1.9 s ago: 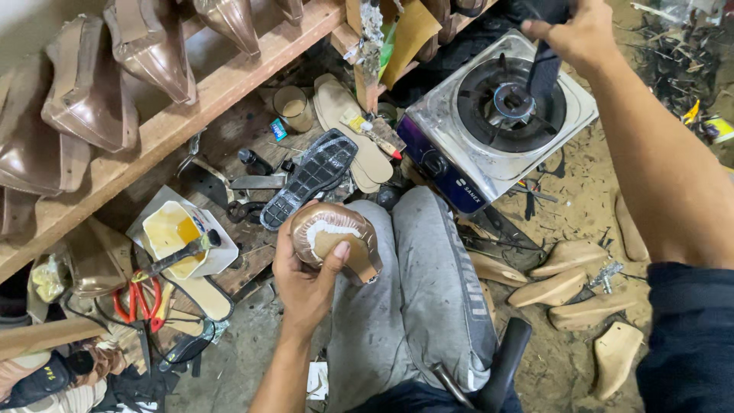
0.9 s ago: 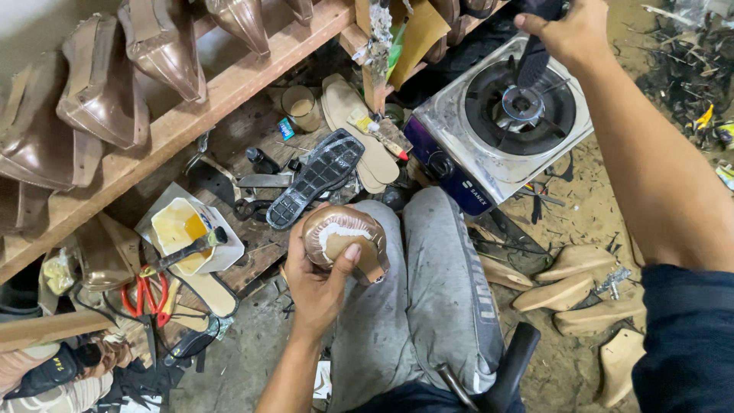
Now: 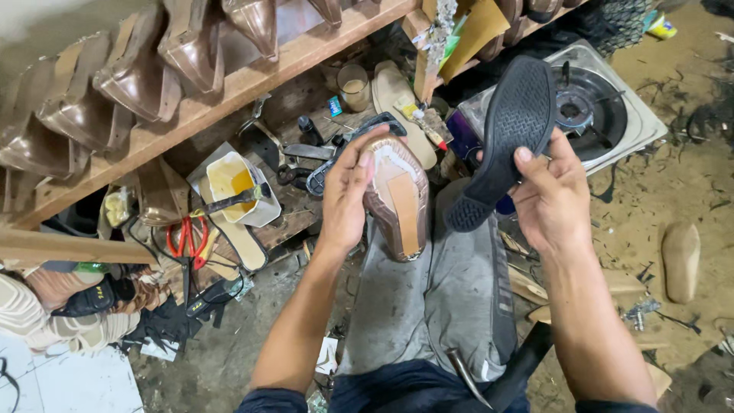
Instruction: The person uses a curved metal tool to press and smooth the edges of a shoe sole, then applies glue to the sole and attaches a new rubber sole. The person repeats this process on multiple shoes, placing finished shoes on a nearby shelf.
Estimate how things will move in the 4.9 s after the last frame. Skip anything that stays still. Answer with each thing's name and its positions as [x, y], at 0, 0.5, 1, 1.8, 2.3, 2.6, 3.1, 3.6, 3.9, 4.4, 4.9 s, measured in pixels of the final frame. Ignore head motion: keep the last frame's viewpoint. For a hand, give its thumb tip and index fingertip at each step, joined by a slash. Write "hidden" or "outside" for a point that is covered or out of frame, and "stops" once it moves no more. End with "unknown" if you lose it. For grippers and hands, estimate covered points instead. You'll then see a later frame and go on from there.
bronze shoe on a wooden last: [396, 197] [389, 197] [395, 199] [389, 191] [394, 181] [393, 181] [394, 183] [390, 186] [378, 190] [374, 198] [369, 195]
black rubber sole: [510, 138] [565, 130] [601, 130] [431, 221] [421, 226] [422, 227] [423, 227] [417, 231] [402, 238] [376, 235] [370, 235]
left hand: [371, 158]/[385, 128] [352, 152]/[377, 130] [362, 154]/[385, 132] [360, 178]/[395, 149] [415, 194]/[406, 155] [413, 193]/[406, 157] [411, 191]/[408, 160] [406, 196]/[406, 168] [390, 198]/[391, 173] [340, 191]/[343, 169] [333, 192]/[336, 171]
right hand: [520, 155]/[522, 122] [584, 114]/[542, 87] [620, 86]/[559, 66] [445, 220]/[439, 217] [434, 225]/[432, 223] [435, 225]/[432, 223] [435, 225]/[432, 222] [429, 231]/[427, 229] [415, 234]/[413, 234] [390, 241]/[390, 253] [384, 236]/[383, 247]

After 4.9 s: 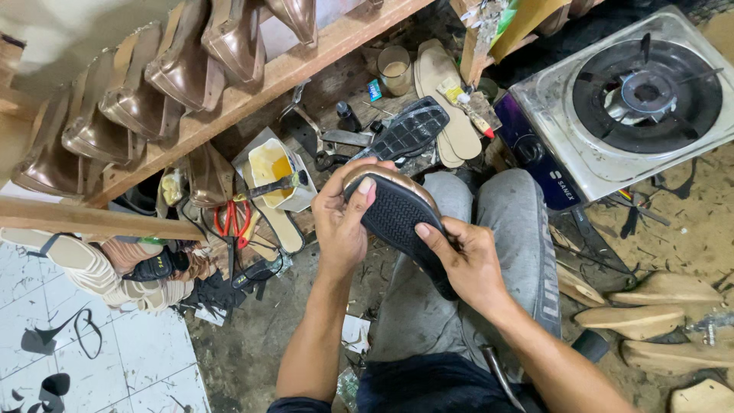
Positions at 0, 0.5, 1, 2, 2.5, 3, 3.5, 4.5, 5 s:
bronze shoe on a wooden last: [407, 186] [415, 188] [457, 199] [475, 255] [475, 258] [473, 255] [473, 252] [481, 228] [466, 225]
black rubber sole: [406, 227] [411, 223] [448, 229] [473, 326] [471, 325] [469, 321] [469, 316] [496, 261] [481, 261]
left hand: [370, 183]/[374, 161] [401, 209]/[379, 160] [426, 214]/[393, 178] [459, 311]/[450, 285] [462, 287]/[457, 273] [462, 281]/[455, 268] [463, 273]/[454, 258] [506, 272]/[493, 216] [493, 268]/[489, 227]
right hand: [420, 228]/[419, 240] [425, 223]/[425, 236] [493, 263]/[487, 256] [482, 311]/[505, 278] [489, 295]/[499, 281] [485, 291]/[495, 278] [484, 284]/[506, 270] [497, 264]/[528, 242] [488, 259]/[505, 245]

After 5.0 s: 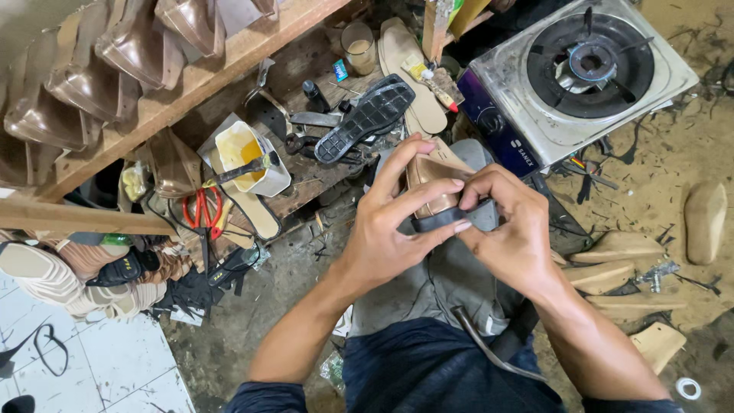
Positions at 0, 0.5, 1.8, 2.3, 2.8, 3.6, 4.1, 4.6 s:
bronze shoe on a wooden last: [434, 186] [407, 180] [413, 183] [426, 183] [432, 185] [416, 190] [416, 192] [421, 197]
black rubber sole: [450, 218] [410, 212] [422, 205] [434, 204] [449, 206] [432, 212] [431, 215] [433, 220]
left hand: [461, 223]/[455, 182] [419, 219]/[407, 177] [410, 203]/[386, 184] [432, 203]/[414, 178] [444, 208]/[436, 175] [469, 209]/[468, 172] [473, 213]/[472, 179] [475, 214]/[474, 184]
right hand: [457, 219]/[471, 202] [422, 219]/[432, 197] [424, 206]/[433, 188] [446, 208]/[456, 191] [470, 205]/[477, 188] [489, 209]/[490, 194] [490, 211]/[492, 196] [486, 214]/[487, 185]

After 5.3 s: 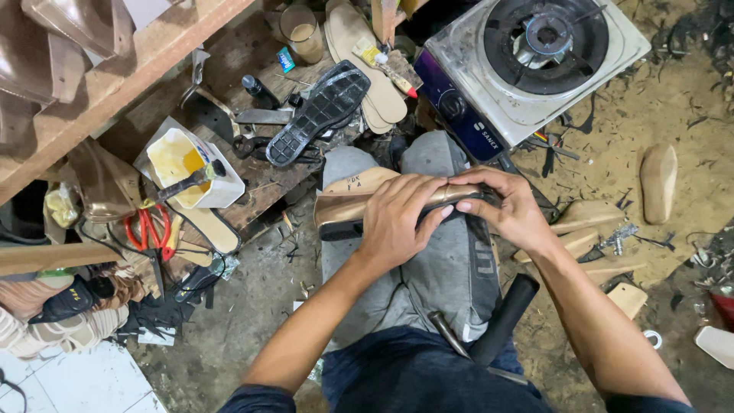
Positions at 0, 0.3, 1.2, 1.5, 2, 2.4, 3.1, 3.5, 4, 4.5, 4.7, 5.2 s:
bronze shoe on a wooden last: [390, 197] [397, 184] [384, 192] [389, 195] [402, 191] [393, 188] [402, 181] [398, 180] [403, 179] [397, 186] [398, 187] [401, 191]
black rubber sole: [401, 218] [409, 205] [374, 232] [388, 225] [392, 230] [386, 218] [408, 202] [408, 202] [413, 199] [403, 207] [404, 208] [408, 211]
left hand: [448, 210]/[441, 179] [443, 192]/[434, 161] [389, 237]/[382, 197] [385, 233]/[382, 201] [399, 235]/[391, 201] [380, 226]/[372, 199] [392, 219]/[393, 199] [401, 216]/[393, 204] [405, 206]/[392, 201] [403, 212]/[391, 206] [407, 211]/[394, 208] [408, 216]/[400, 211]
right hand: [458, 206]/[455, 182] [448, 192]/[454, 151] [399, 233]/[406, 213] [400, 233]/[415, 205] [412, 228]/[424, 213] [393, 224]/[414, 187] [443, 208]/[442, 170] [445, 209]/[439, 165] [442, 204]/[437, 171] [427, 213]/[431, 195] [427, 212]/[431, 195] [425, 216]/[425, 186]

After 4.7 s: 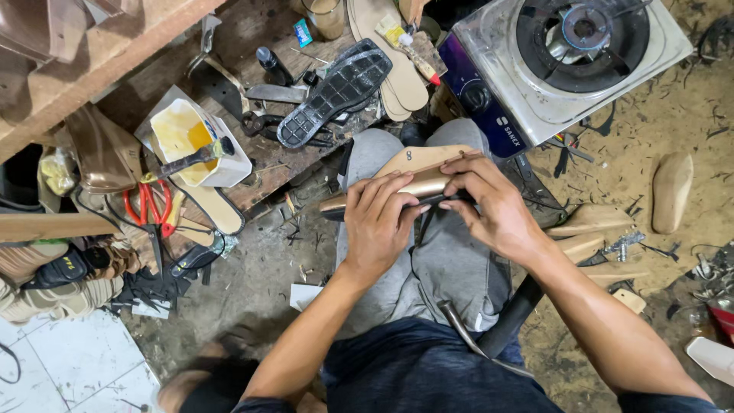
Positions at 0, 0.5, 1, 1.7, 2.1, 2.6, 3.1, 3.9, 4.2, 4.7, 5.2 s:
bronze shoe on a wooden last: [417, 180] [420, 184] [414, 184] [414, 189] [410, 195] [398, 198] [397, 197] [385, 122] [377, 97] [371, 91] [385, 161]
black rubber sole: [422, 202] [425, 206] [417, 211] [420, 211] [405, 221] [395, 223] [396, 221] [392, 174] [385, 159] [382, 157] [416, 161]
left hand: [424, 205]/[411, 201] [425, 211]/[418, 205] [401, 223]/[398, 209] [408, 222]/[395, 208] [400, 229]/[386, 194] [380, 228]/[377, 197] [360, 217]/[364, 196] [391, 173]/[366, 121] [381, 153]/[358, 107] [382, 160]/[348, 106] [375, 174]/[372, 136]
right hand: [445, 208]/[452, 191] [443, 212]/[446, 180] [431, 221]/[429, 193] [419, 222]/[416, 186] [407, 226]/[401, 189] [404, 227]/[397, 191] [419, 235]/[392, 176] [398, 171]/[401, 111] [393, 149]/[396, 109] [397, 150]/[397, 111] [439, 121]/[426, 95]

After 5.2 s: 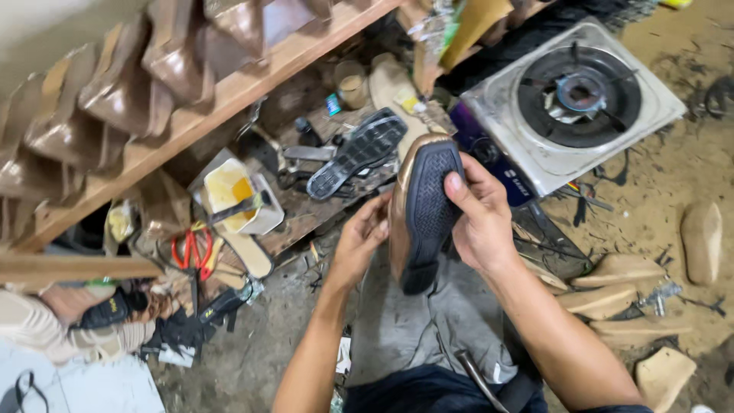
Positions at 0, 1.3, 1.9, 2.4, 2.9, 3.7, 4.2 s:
bronze shoe on a wooden last: [403, 212] [410, 285] [430, 315] [427, 324] stops
black rubber sole: [430, 212] [431, 267] [452, 296] [449, 312] [450, 314] [448, 308] [452, 306]
curved metal tool with black handle: [487, 392] [508, 397] [549, 355] [508, 301] [510, 301] [499, 282] [495, 273]
left hand: [394, 225]/[391, 191] [413, 250]/[398, 191] [444, 297]/[432, 236] [428, 239]/[448, 248] [423, 233]/[447, 253] [420, 229]/[448, 254] [422, 229]/[452, 255]
right hand: [447, 178]/[435, 157] [534, 398]/[491, 371] [531, 360]/[539, 335] [494, 296]/[479, 286] [477, 304]/[470, 290] [480, 282]/[475, 275] [475, 274]/[473, 266]

